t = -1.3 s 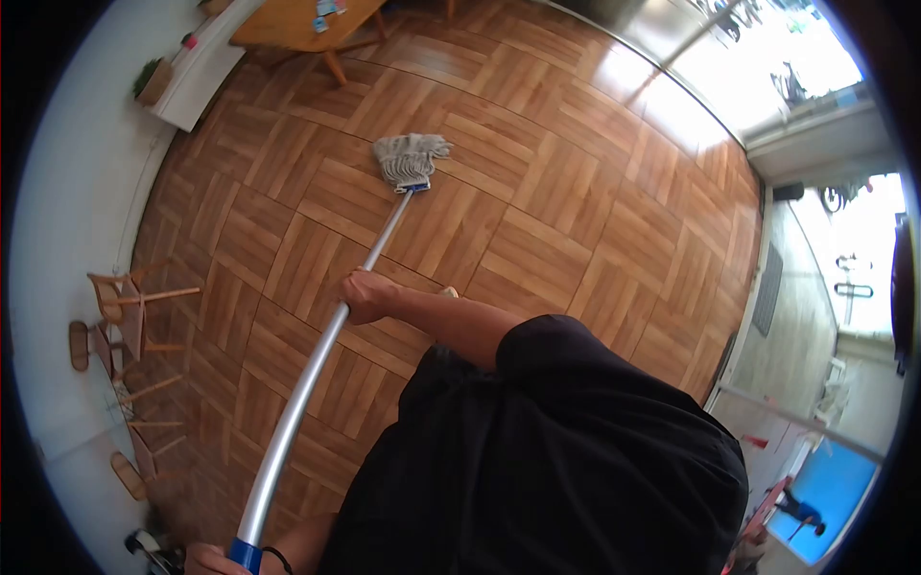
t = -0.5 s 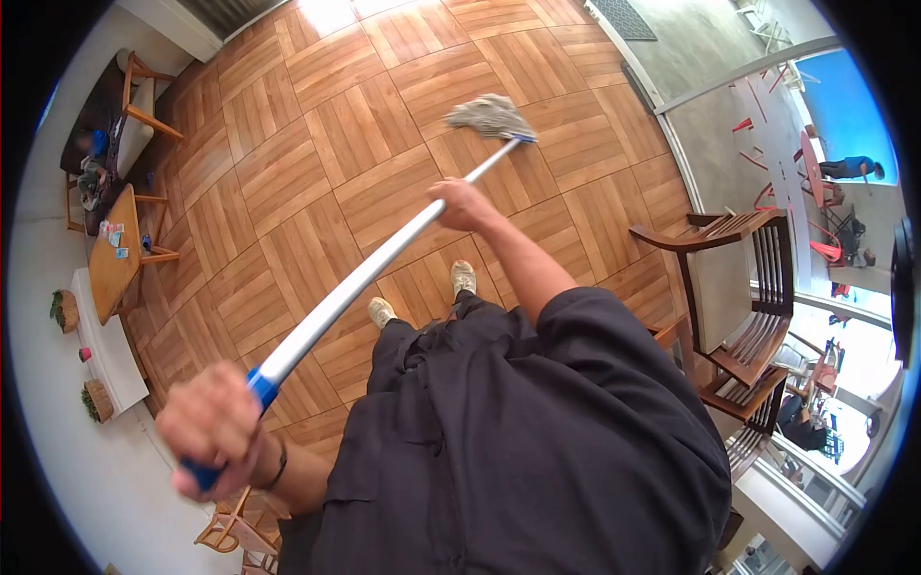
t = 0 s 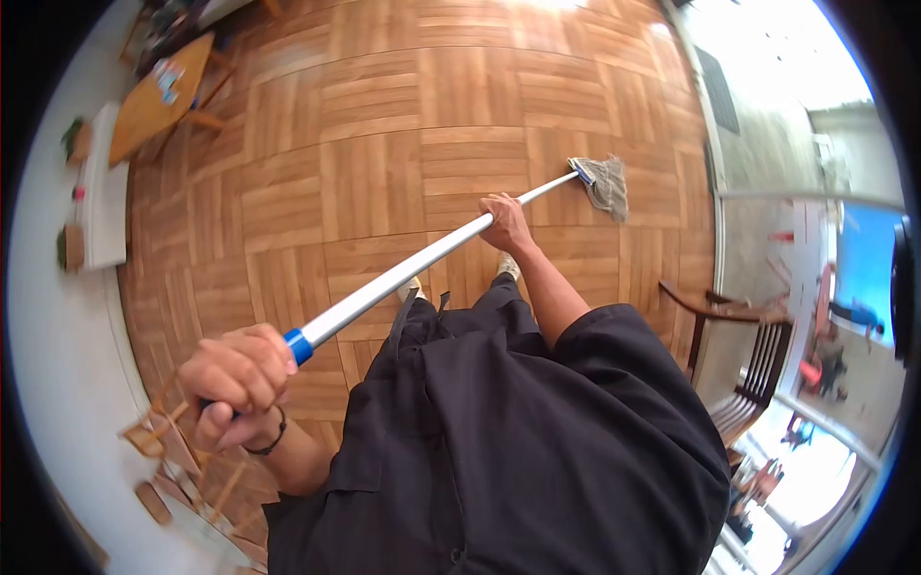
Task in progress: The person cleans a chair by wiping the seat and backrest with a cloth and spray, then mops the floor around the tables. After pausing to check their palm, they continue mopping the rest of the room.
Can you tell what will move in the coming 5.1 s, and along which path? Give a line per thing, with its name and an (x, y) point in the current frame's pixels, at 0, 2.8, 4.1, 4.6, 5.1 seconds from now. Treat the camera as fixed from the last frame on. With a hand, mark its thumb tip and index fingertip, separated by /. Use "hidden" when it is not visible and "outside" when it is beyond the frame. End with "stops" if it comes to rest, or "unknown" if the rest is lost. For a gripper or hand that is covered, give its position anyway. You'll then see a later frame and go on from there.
string mop with silver and blue handle: (475, 227) (716, 219) (680, 260) (755, 177) (772, 190)
left hand: (223, 418)/(241, 416) (786, 388)/(755, 369) (652, 495)/(610, 468) (782, 207)/(776, 205) (805, 236)/(800, 233)
right hand: (477, 220)/(486, 220) (623, 211)/(622, 206) (590, 271)/(598, 267) (723, 169)/(725, 170) (732, 179)/(736, 178)

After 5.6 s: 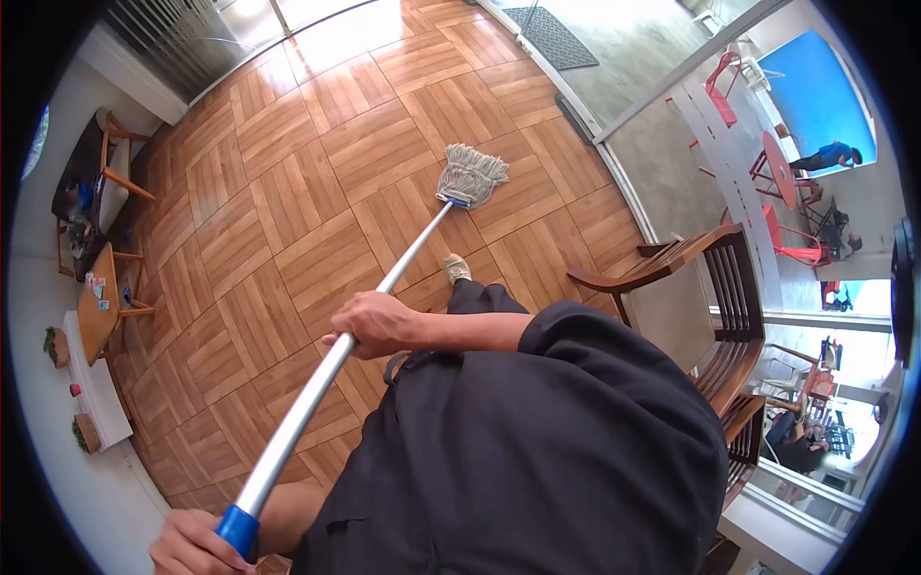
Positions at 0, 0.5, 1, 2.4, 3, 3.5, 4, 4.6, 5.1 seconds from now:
string mop with silver and blue handle: (383, 289) (472, 117) (527, 25) (452, 284) (600, 252) (353, 352) (445, 301) (535, 251) (288, 397)
left hand: outside (486, 185)/(455, 193) (535, 67)/(530, 68) outside (536, 312)/(536, 294) (140, 501)/(128, 486) unknown
right hand: (330, 344)/(358, 337) (443, 142)/(459, 145) (537, 135)/(550, 128) (399, 321)/(400, 317) (576, 254)/(581, 252) (367, 340)/(372, 331) unknown

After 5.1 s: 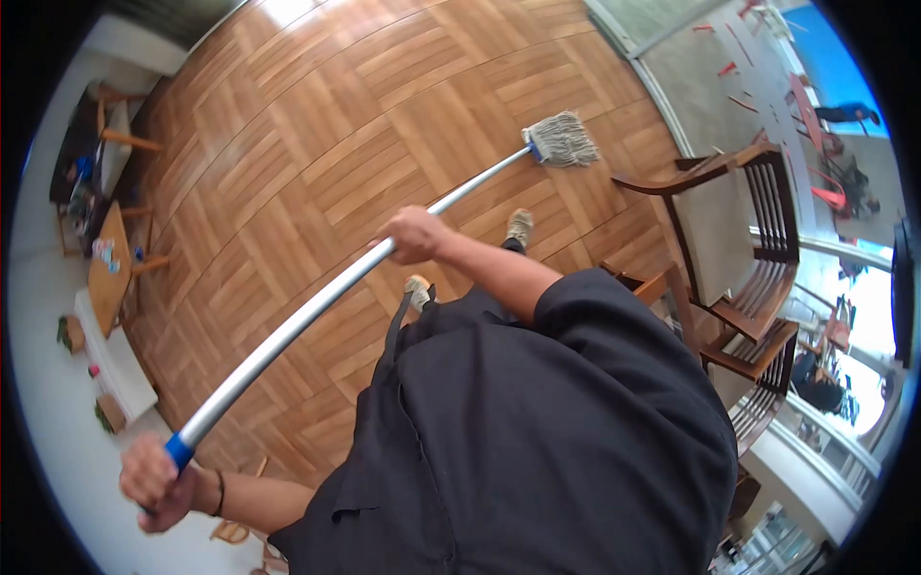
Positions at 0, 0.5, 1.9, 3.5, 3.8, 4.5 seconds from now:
string mop with silver and blue handle: (380, 252) (323, 361) (232, 432) (189, 465) (189, 484) (223, 493)
left hand: (144, 515)/(159, 504) outside (151, 572)/(157, 562) (148, 545)/(156, 543) outside outside
right hand: (386, 250)/(384, 247) (343, 348)/(333, 349) (256, 422)/(257, 415) (201, 449)/(198, 450) (213, 499)/(214, 493) (256, 435)/(255, 430)

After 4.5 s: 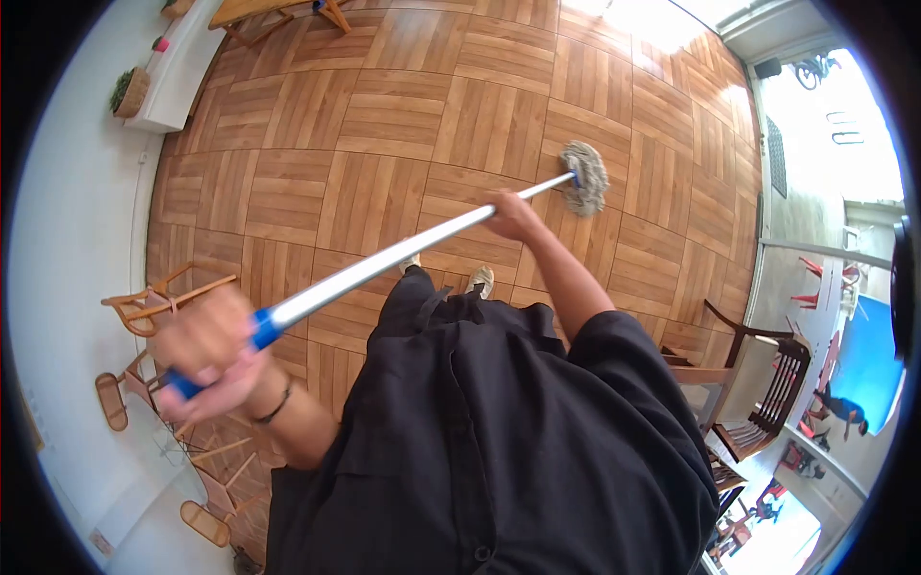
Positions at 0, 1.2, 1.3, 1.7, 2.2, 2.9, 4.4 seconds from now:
string mop with silver and blue handle: (475, 217) (120, 354) (120, 358) (119, 332) (117, 275) (51, 248) (86, 219)
left hand: (164, 409)/(204, 377) (94, 499)/(108, 503) (96, 494)/(108, 499) (55, 452)/(72, 447) unknown
right hand: (483, 215)/(483, 211) (166, 329)/(169, 319) (166, 338)/(168, 328) (179, 332)/(179, 322) (175, 279)/(172, 281) (117, 228)/(110, 220) (116, 210)/(117, 209)

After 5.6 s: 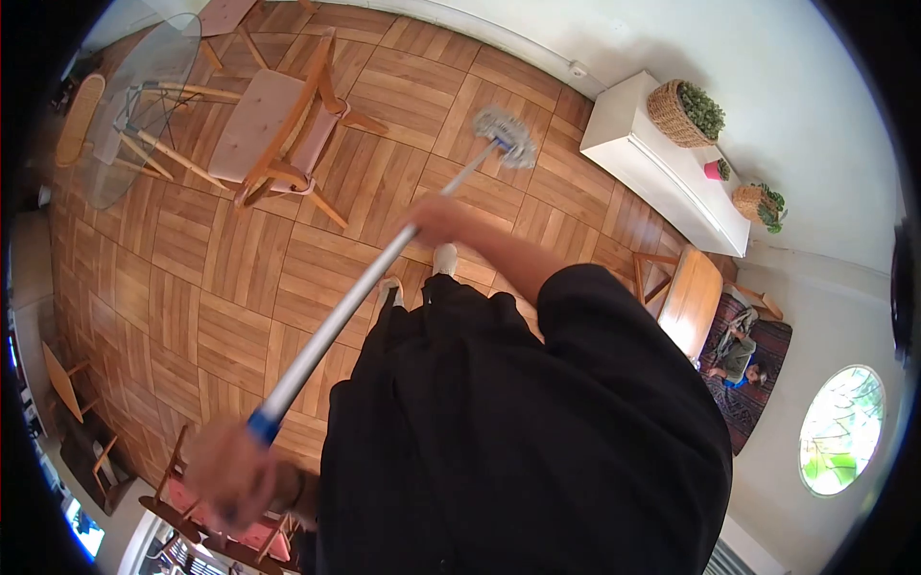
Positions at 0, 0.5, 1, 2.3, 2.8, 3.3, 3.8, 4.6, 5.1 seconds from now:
string mop with silver and blue handle: (404, 237) (461, 231) (450, 238) (360, 551) (244, 409) (168, 396) (253, 541) (240, 540) (110, 377)
left hand: (234, 459)/(246, 452) (357, 388)/(382, 389) unknown
right hand: (413, 236)/(400, 234) (458, 212)/(466, 198) (410, 186)/(420, 183) (368, 509)/(359, 510) (273, 345)/(279, 350) (188, 324)/(199, 321) (262, 494)/(267, 492) (273, 503)/(271, 506) (156, 326)/(159, 331)

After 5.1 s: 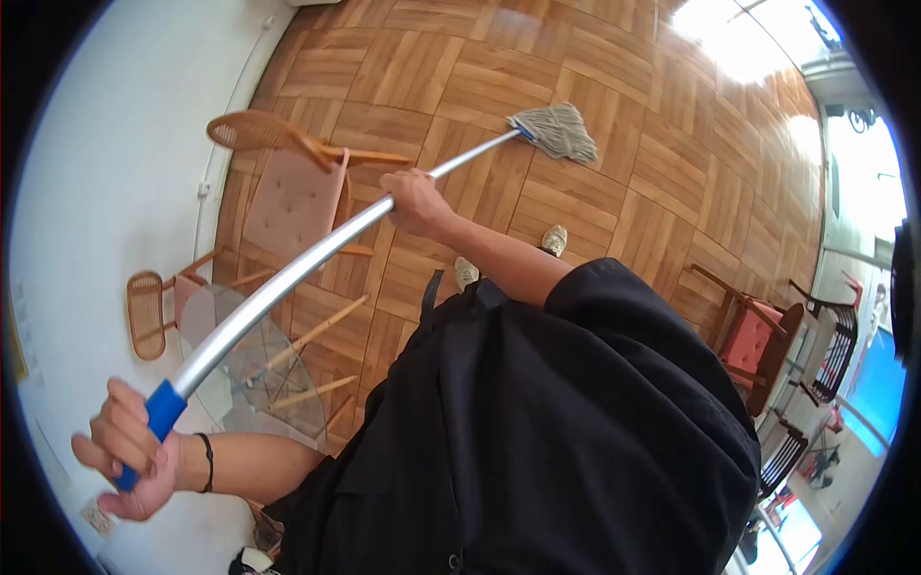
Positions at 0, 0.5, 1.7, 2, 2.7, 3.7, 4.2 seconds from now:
string mop with silver and blue handle: (378, 210) (369, 372) (591, 430) (436, 469) (371, 523) (629, 510) (464, 528)
left hand: (106, 503)/(117, 467) outside outside/(485, 566) outside outside outside outside
right hand: (385, 204)/(392, 201) (368, 338)/(372, 335) (584, 358)/(590, 362) (453, 375)/(458, 377) (375, 467)/(375, 465) (618, 444)/(623, 447) (491, 452)/(496, 454)

